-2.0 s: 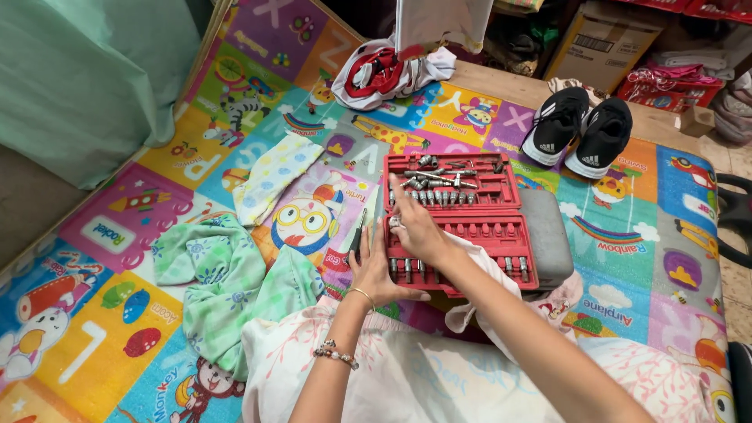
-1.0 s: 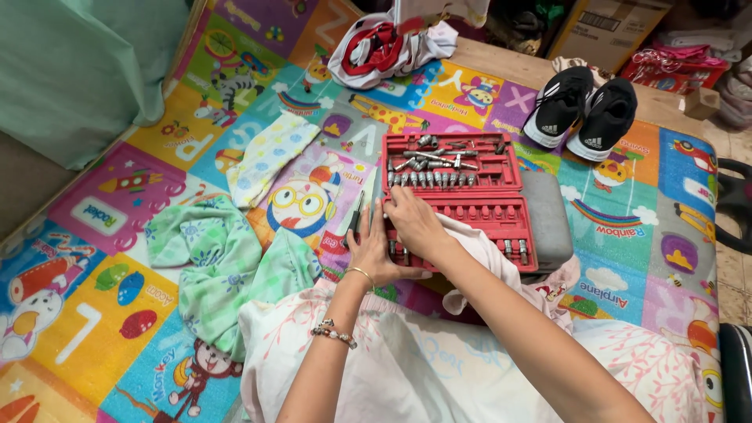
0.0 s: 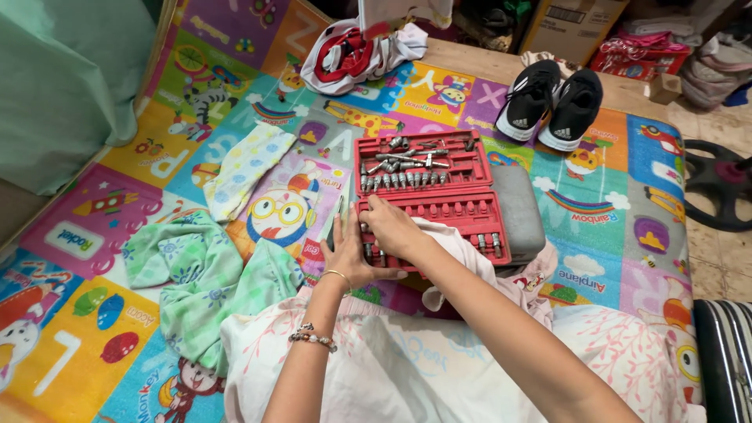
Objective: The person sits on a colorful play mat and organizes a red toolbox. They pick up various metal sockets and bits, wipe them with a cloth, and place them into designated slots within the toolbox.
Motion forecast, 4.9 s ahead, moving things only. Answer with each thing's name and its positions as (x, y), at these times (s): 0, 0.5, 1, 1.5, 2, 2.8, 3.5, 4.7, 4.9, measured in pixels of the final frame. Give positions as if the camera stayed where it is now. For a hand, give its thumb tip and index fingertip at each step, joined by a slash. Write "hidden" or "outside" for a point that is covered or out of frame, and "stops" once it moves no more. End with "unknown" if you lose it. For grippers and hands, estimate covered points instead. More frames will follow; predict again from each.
pale pink cloth: (476, 268) (471, 271) (486, 292) (477, 271) (479, 269) (486, 277) (481, 297) (477, 307) (511, 308)
left hand: (404, 282)/(353, 209) (394, 281)/(357, 207) (402, 282)/(349, 207) (400, 281)/(345, 207) (402, 281)/(347, 206) (403, 280)/(347, 206) (405, 279)/(348, 206) (397, 272)/(359, 213) (380, 257)/(362, 237)
right hand: (380, 233)/(371, 221) (367, 222)/(366, 211) (431, 235)/(410, 221) (390, 219)/(381, 210) (395, 222)/(392, 209) (484, 196)/(473, 188) (431, 209)/(426, 204) (500, 317)/(492, 311) (485, 351)/(483, 339)

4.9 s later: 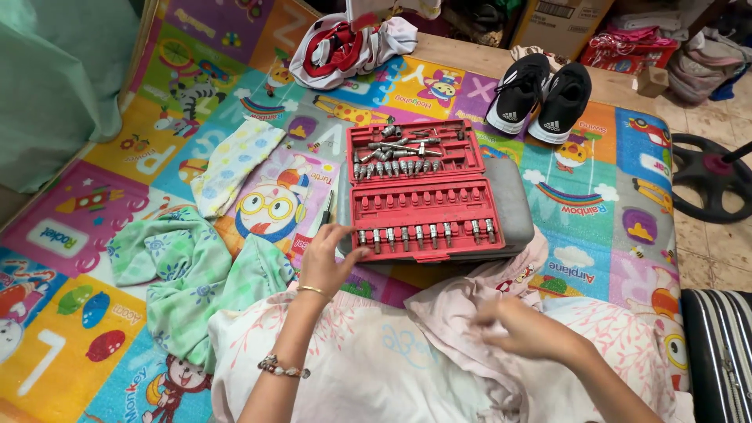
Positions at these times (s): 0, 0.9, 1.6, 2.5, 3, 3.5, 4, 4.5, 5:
silver bit socket: (362, 239) (362, 239) (362, 239) (362, 239) (362, 239) (362, 239) (356, 240) (351, 242) (344, 244)
left hand: (368, 248)/(349, 229) (366, 250)/(362, 245) (362, 246)/(359, 247) (361, 239)/(351, 233) (362, 230)/(352, 229) (363, 250)/(353, 245) (359, 234)/(351, 229) (350, 226)/(341, 229) (351, 250)/(346, 251)
right hand: (474, 339)/(471, 327) (374, 246)/(385, 243) (377, 247)/(387, 244) (367, 246)/(383, 239) (369, 247)/(382, 241) (369, 246)/(384, 243) (369, 247)/(383, 246) (368, 249)/(380, 242) (366, 248)/(382, 253)

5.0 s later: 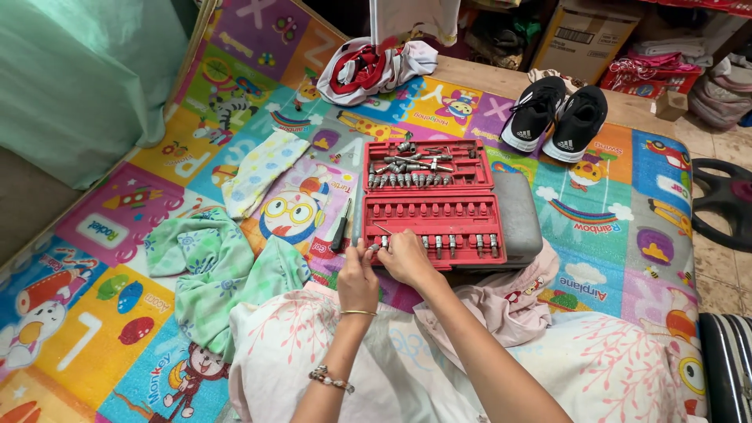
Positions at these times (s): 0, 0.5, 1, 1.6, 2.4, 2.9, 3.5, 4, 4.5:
silver bit socket: (361, 246) (361, 243) (364, 220) (420, 180) (458, 143) (457, 144) (448, 133) (425, 137) (423, 143)
silver bit socket: (384, 242) (379, 240) (405, 214) (450, 171) (464, 143) (463, 144) (455, 132) (432, 139) (432, 143)
left hand: (367, 251)/(362, 252) (368, 248)/(362, 249) (354, 232)/(357, 229) (412, 192)/(415, 187) (456, 148)/(457, 144) (457, 158)/(454, 152) (446, 141)/(439, 131) (430, 140)/(422, 142) (391, 161)/(392, 156)
right hand: (380, 251)/(396, 257) (382, 247)/(393, 256) (406, 223)/(401, 234) (450, 181)/(442, 186) (466, 150)/(472, 152) (459, 150)/(470, 152) (455, 136)/(462, 138) (433, 146)/(438, 146) (454, 160)/(455, 153)

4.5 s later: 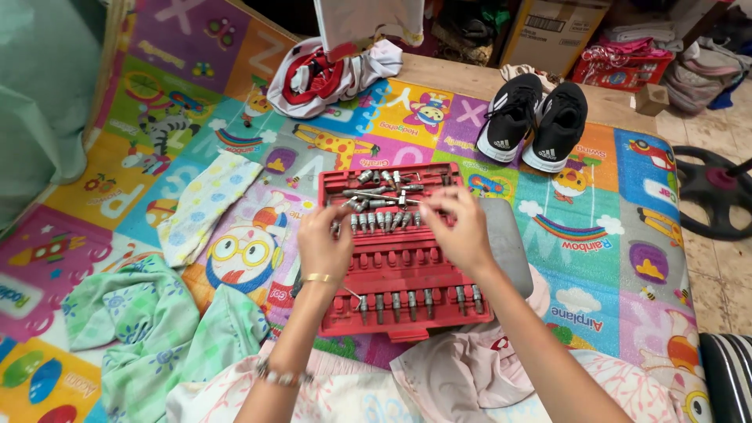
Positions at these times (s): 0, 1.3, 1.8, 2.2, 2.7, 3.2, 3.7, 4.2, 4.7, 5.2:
left hand: (348, 219)/(348, 214) (338, 294)/(329, 294) (366, 334)/(355, 307) (369, 327)/(347, 312) (369, 320)/(359, 307) (366, 327)/(354, 313) (369, 329)/(356, 312) (365, 309)/(356, 307) (369, 327)/(363, 326) (369, 311)/(362, 313)
right hand: (424, 214)/(424, 204) (358, 333)/(373, 300) (379, 336)/(376, 298) (379, 324)/(376, 298) (380, 325)/(391, 308) (376, 325)/(393, 315) (382, 324)/(393, 324) stops

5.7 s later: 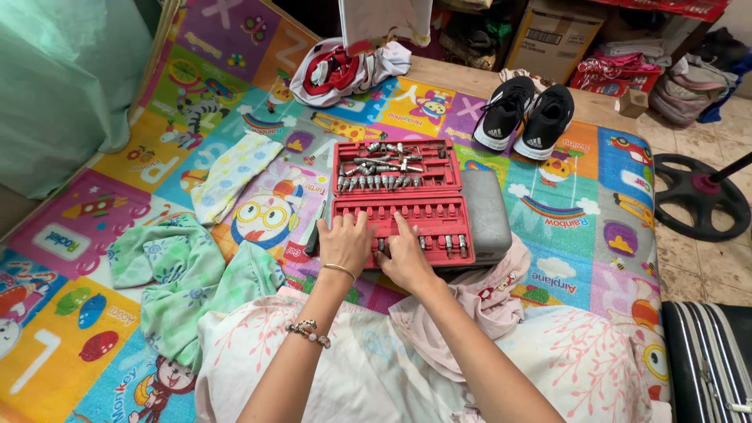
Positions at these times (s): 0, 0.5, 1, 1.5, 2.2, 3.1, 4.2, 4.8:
left hand: (371, 226)/(359, 224) (371, 225)/(353, 227) (365, 238)/(363, 241) (371, 249)/(363, 252) (370, 245)/(363, 251) (354, 240)/(351, 250) (361, 247)/(355, 255) (360, 244)/(355, 253)

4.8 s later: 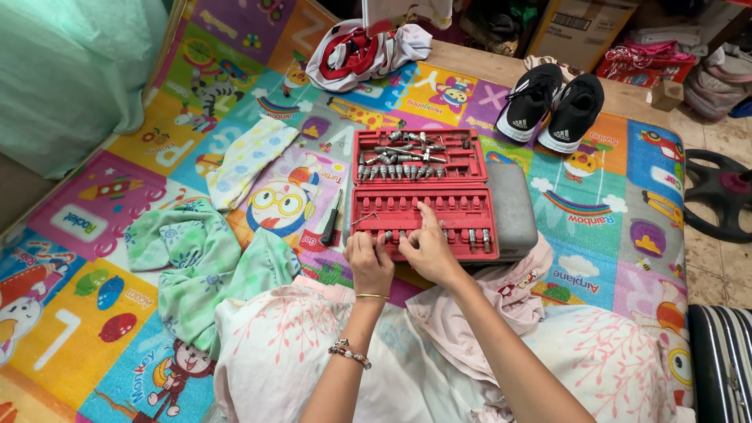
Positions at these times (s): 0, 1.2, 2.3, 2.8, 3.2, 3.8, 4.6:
silver bit socket: (388, 236) (435, 171) (422, 128) (426, 125) (428, 131) (421, 131) (418, 130)
silver bit socket: (403, 235) (471, 158) (437, 123) (441, 120) (438, 124) (432, 126) (429, 126)
left hand: (382, 235)/(377, 244) (440, 178)/(430, 166) (401, 142)/(405, 137) (424, 130)/(428, 118) (426, 133)/(428, 117) (425, 147)/(425, 119) (412, 134)/(414, 122)
right hand: (403, 240)/(412, 252) (468, 166)/(465, 171) (437, 130)/(440, 132) (439, 127)/(441, 129) (438, 133)/(441, 131) (433, 139)/(434, 122) (432, 139)/(431, 117)

